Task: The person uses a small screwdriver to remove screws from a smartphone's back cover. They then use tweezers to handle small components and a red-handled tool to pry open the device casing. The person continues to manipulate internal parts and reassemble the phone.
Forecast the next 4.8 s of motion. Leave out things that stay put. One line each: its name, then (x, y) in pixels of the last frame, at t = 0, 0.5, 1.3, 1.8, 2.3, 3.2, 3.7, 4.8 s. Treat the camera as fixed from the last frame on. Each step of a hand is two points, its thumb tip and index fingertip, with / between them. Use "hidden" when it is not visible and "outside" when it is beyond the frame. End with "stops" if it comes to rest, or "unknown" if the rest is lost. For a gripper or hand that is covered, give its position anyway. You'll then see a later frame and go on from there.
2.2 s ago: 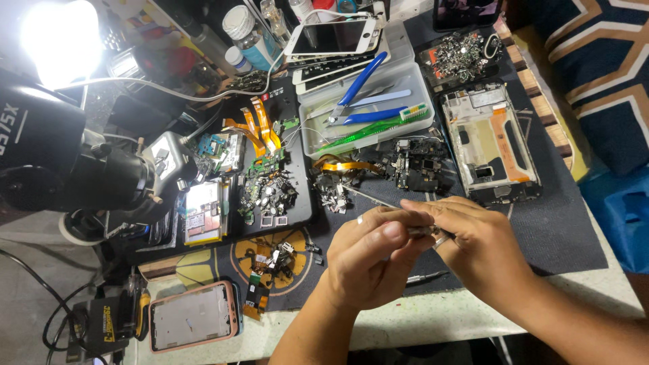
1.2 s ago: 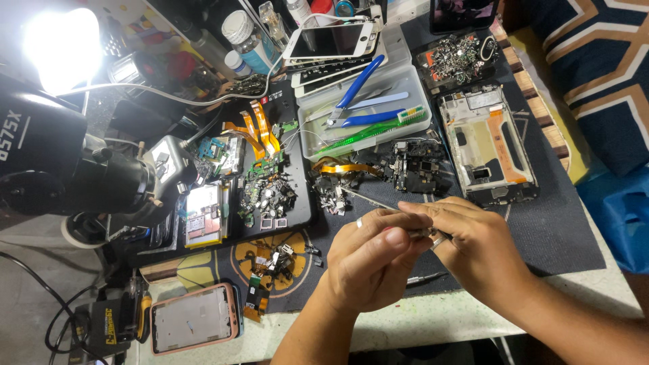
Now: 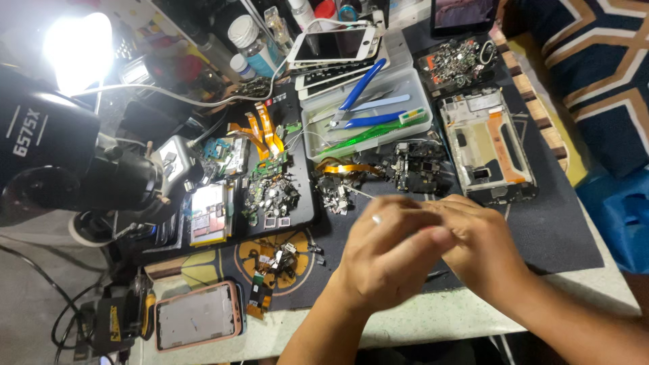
small screwdriver with red cap: hidden hidden (430, 228) (410, 220) (345, 191) (339, 177) (343, 179) (344, 188)
white-framed phone screen assembly with dark backplate: (390, 205) (388, 200) (423, 216) (417, 215) (398, 209) (393, 201) (397, 202) (415, 188)
left hand: (443, 236)/(452, 223) (436, 233)/(432, 221) (438, 240)/(422, 225) (431, 226)/(391, 209) (368, 197)/(297, 172) (358, 178)/(303, 150) (368, 180)/(311, 151) (384, 194)/(360, 172)
right hand: (430, 232)/(415, 211) (431, 229)/(414, 208) (431, 230)/(409, 200) (428, 233)/(407, 200) (415, 228)/(404, 191) (411, 213)/(408, 195) (412, 210)/(412, 197) (436, 203)/(445, 186)

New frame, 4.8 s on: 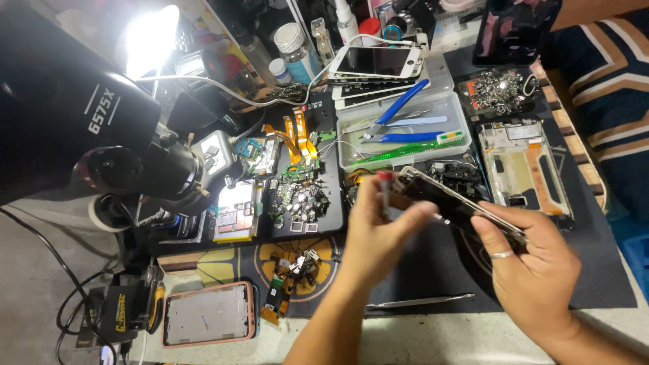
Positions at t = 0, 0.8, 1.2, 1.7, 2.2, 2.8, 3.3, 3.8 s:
small screwdriver with red cap: (385, 198) (410, 207) (410, 210) (409, 208) (398, 205) (393, 204) (392, 201) (437, 218)
white-framed phone screen assembly with dark backplate: (458, 206) (459, 222) (461, 223) (464, 218) (468, 212) (469, 212) (473, 206) (483, 216)
left hand: (428, 208)/(402, 184) (447, 222)/(424, 168) (441, 213)/(435, 178) (438, 210)/(436, 177) (427, 202)/(422, 178) (433, 208)/(412, 176) (434, 208)/(424, 184) (491, 271)/(462, 191)
right hand: (479, 223)/(490, 207) (475, 252)/(469, 221) (482, 254)/(467, 218) (490, 246)/(472, 209) (505, 231)/(477, 212) (501, 231)/(475, 209) (517, 209)/(472, 203) (495, 262)/(506, 188)

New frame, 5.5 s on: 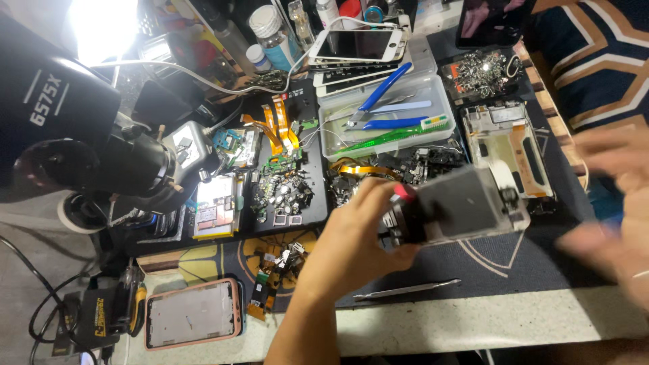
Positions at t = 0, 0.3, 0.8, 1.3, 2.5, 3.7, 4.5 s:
small screwdriver with red cap: (400, 197) (422, 218) (426, 221) (308, 190) (375, 207) (389, 196) hidden
white-framed phone screen assembly with dark backplate: (458, 206) (456, 238) (443, 245) (430, 239) (429, 241) stops
left hand: (414, 247)/(404, 189) (413, 269)/(415, 206) (405, 265)/(418, 213) (327, 200)/(336, 184) (377, 211)/(362, 196) (390, 204)/(377, 181) (383, 204)/(393, 182)
right hand: (520, 260)/(570, 136) (465, 290)/(460, 205) (449, 278)/(447, 209) (439, 273)/(448, 210) (444, 274)/(448, 215) (440, 283)/(450, 222) (436, 281)/(450, 224)

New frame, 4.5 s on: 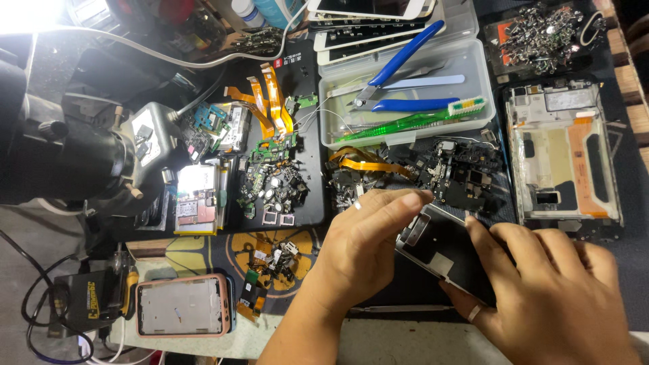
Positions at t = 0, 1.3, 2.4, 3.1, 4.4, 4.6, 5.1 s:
small screwdriver with red cap: hidden (405, 207) (389, 201) (365, 186) (386, 190) (390, 189) (397, 195)
white-framed phone screen assembly with dark backplate: (452, 250) (450, 250) (443, 250) (439, 244) (443, 246) stops
left hand: (395, 211)/(409, 193) (406, 216)/(396, 191) (410, 206)/(379, 167) (383, 193)/(338, 160) (403, 194)/(352, 145) (412, 195)/(364, 144) (417, 202)/(372, 152)
right hand: (456, 293)/(480, 227) (451, 286)/(478, 221) (441, 287)/(447, 226) (441, 289)/(439, 239) (443, 286)/(439, 233) (444, 284)/(440, 233) (440, 283)/(432, 235)

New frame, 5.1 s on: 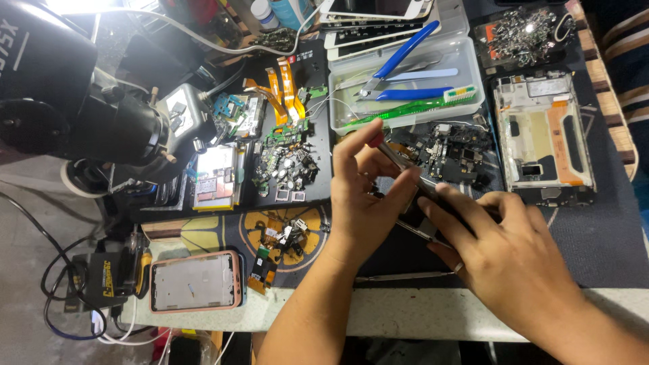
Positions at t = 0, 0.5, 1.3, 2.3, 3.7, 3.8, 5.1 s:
small screwdriver with red cap: (399, 163) (383, 164) (386, 177) (392, 174) (401, 168) (402, 168) (374, 160)
left hand: (416, 171)/(378, 123) (391, 172)/(373, 145) (394, 182)/(376, 156) (399, 177)/(389, 145) (406, 180)/(402, 141) (408, 173)/(406, 139) (390, 165)/(349, 127)
right hand: (436, 247)/(429, 203) (435, 248)/(428, 211) (449, 260)/(439, 216) (448, 263)/(440, 214) (443, 256)/(437, 211) stops

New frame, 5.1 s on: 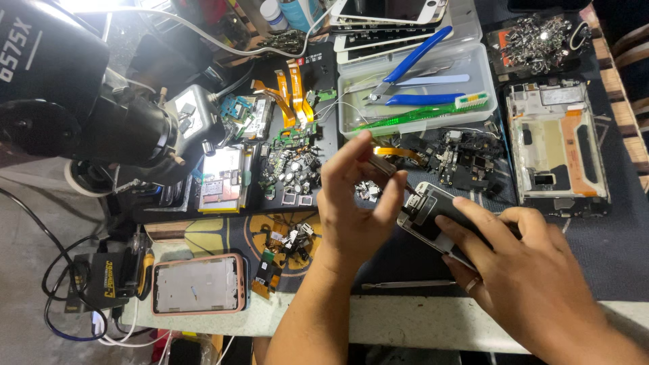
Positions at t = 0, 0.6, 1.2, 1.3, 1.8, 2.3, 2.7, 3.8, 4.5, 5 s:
small screwdriver with red cap: (385, 168) (404, 172) (411, 174) (414, 176) (401, 169) (402, 173) (412, 182) (401, 185) hidden hidden
white-framed phone screen assembly with dark backplate: (448, 224) (453, 223) (454, 225) (454, 225) (451, 224) (453, 226) (455, 231) (456, 224) stops
left hand: (401, 173)/(360, 135) (420, 182)/(382, 134) (427, 188)/(392, 137) (430, 187)/(395, 139) (416, 182)/(377, 136) (420, 185)/(381, 138) (419, 194)/(392, 146) (408, 192)/(395, 160) (416, 196)/(417, 167) (416, 195)/(419, 164)

